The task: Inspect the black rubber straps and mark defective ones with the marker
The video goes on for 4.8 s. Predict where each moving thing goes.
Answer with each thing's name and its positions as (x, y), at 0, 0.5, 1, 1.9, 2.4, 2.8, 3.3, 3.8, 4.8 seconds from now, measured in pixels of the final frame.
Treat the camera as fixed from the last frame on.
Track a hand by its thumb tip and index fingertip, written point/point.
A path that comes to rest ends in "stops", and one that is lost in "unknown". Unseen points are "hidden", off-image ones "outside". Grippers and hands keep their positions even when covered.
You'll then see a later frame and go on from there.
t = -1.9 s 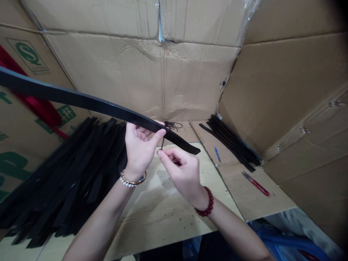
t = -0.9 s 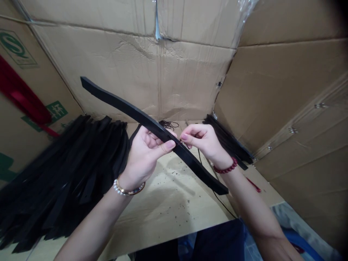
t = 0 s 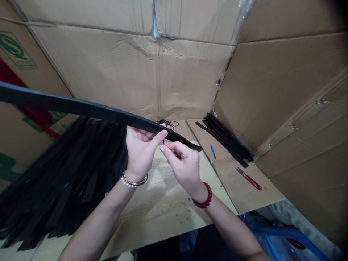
long curved black strip: (142, 124) (155, 125) (163, 126) (153, 127) (153, 125) (164, 125) (165, 130) (170, 136) (169, 104)
thin dark brown cord: (164, 142) (184, 142) (175, 152) (164, 143) (164, 144) (179, 142) (179, 142) (175, 154) (168, 126)
left hand: (170, 131)/(150, 123) (182, 145)/(165, 129) (175, 145)/(167, 130) (167, 128)/(159, 129) (169, 131)/(160, 131) (181, 140)/(171, 130) (177, 138)/(174, 133) (175, 146)/(181, 122) (165, 122)/(168, 135)
right hand: (162, 147)/(161, 153) (185, 137)/(187, 141) (170, 154)/(172, 157) (162, 151)/(159, 158) (162, 152)/(161, 159) (182, 139)/(184, 143) (181, 138)/(182, 143) (173, 148)/(167, 157) (171, 126)/(169, 132)

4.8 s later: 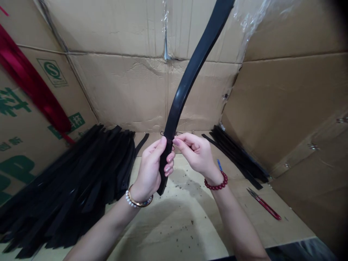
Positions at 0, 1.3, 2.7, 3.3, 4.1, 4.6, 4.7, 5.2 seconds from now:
long curved black strip: (173, 120) (168, 125) (171, 129) (171, 126) (169, 127) (178, 131) (181, 131) (180, 128)
thin dark brown cord: (171, 140) (170, 143) (168, 150) (170, 142) (172, 142) (176, 147) (175, 146) (176, 143)
left hand: (168, 137)/(171, 150) (167, 141)/(172, 152) (162, 147)/(171, 163) (173, 143)/(174, 147) (168, 144)/(173, 148) (170, 146)/(179, 162) (167, 140)/(178, 154) (172, 149)/(178, 152)
right hand: (174, 141)/(172, 146) (171, 142)/(173, 149) (167, 152)/(170, 142) (171, 138)/(175, 148) (176, 140)/(174, 146) (175, 145)/(172, 147) (175, 139)/(182, 145) (179, 143)/(182, 145)

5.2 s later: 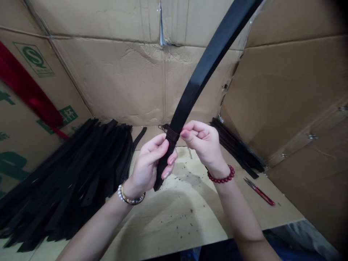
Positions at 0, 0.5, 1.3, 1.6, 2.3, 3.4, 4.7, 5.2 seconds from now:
long curved black strip: (178, 118) (177, 115) (178, 123) (180, 123) (177, 120) (166, 117) (173, 122) (175, 119)
thin dark brown cord: (175, 135) (172, 132) (175, 139) (174, 137) (173, 140) (169, 134) (168, 142) (169, 136)
left hand: (170, 140)/(176, 144) (173, 135)/(173, 141) (169, 140)/(176, 153) (166, 132)/(179, 147) (171, 142)/(174, 147) (164, 129)/(172, 145) (163, 137)/(169, 159) (172, 140)/(166, 140)
right hand: (178, 134)/(181, 136) (171, 128)/(177, 139) (178, 140)/(175, 136) (174, 130)/(178, 139) (171, 136)/(170, 135) (171, 133)/(172, 140) (169, 142)/(170, 139) (168, 136)/(176, 139)

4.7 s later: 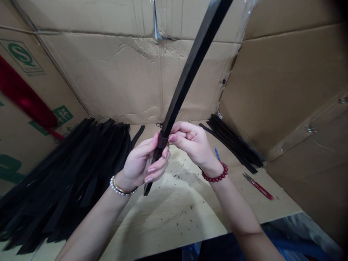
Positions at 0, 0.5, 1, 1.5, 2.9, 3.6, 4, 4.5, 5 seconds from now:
long curved black strip: (170, 119) (172, 116) (168, 116) (172, 120) (164, 117) (159, 117) (163, 119) (170, 120) (168, 119)
thin dark brown cord: (165, 140) (166, 134) (167, 135) (169, 138) (160, 136) (163, 134) (168, 137) (166, 139) (163, 131)
left hand: (160, 135)/(167, 157) (169, 138)/(164, 138) (163, 132)/(167, 141) (162, 129)/(173, 148) (172, 141)/(169, 140) (165, 132)/(171, 140) (164, 134)/(173, 150) (159, 131)/(172, 146) (167, 133)/(169, 140)
right hand: (166, 140)/(167, 137) (165, 134)/(174, 136) (170, 131)/(175, 140) (170, 137)/(172, 139) (160, 136)/(161, 130) (165, 133)/(169, 138) (169, 136)/(174, 143) (165, 138)/(172, 139) (166, 130)/(171, 137)

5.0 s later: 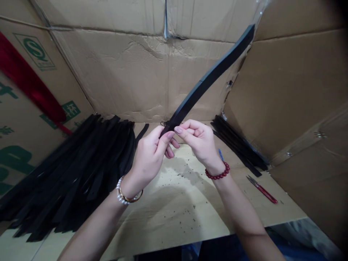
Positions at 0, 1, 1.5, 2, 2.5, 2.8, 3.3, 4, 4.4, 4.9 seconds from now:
thin dark brown cord: (172, 129) (174, 128) (174, 133) (176, 132) (176, 136) (175, 132) (173, 132) (174, 128) (175, 136) (172, 129)
left hand: (175, 131)/(177, 138) (174, 127)/(175, 139) (166, 125)/(174, 142) (183, 134)/(181, 138) (171, 130)/(178, 149) (170, 126)/(178, 141) (170, 127)/(173, 138) (178, 131)/(175, 138) (172, 130)/(177, 152) (170, 126)/(173, 137)
right hand: (175, 129)/(179, 136) (174, 130)/(179, 138) (175, 132)/(176, 139) (176, 131)/(183, 135) (176, 138)/(172, 136) (174, 131)/(183, 139) (174, 131)/(174, 136) (173, 128)/(182, 135) (175, 135)/(171, 134) (172, 128)/(175, 136)

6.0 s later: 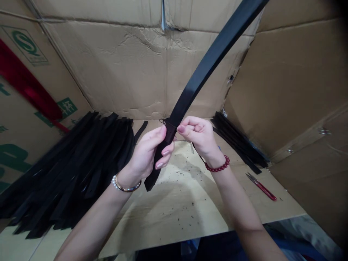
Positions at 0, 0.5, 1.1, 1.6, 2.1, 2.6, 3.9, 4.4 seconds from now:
left hand: (168, 126)/(173, 141) (171, 125)/(177, 136) (166, 124)/(177, 156) (167, 126)/(174, 140) (176, 127)/(173, 134) (169, 125)/(176, 145) (169, 124)/(173, 147) (166, 123)/(169, 135)
right hand: (174, 128)/(176, 132) (169, 125)/(175, 132) (174, 135)/(168, 137) (174, 127)/(177, 132) (171, 124)/(181, 132) (173, 133)/(171, 133) (175, 136)/(167, 131) (172, 125)/(180, 132)

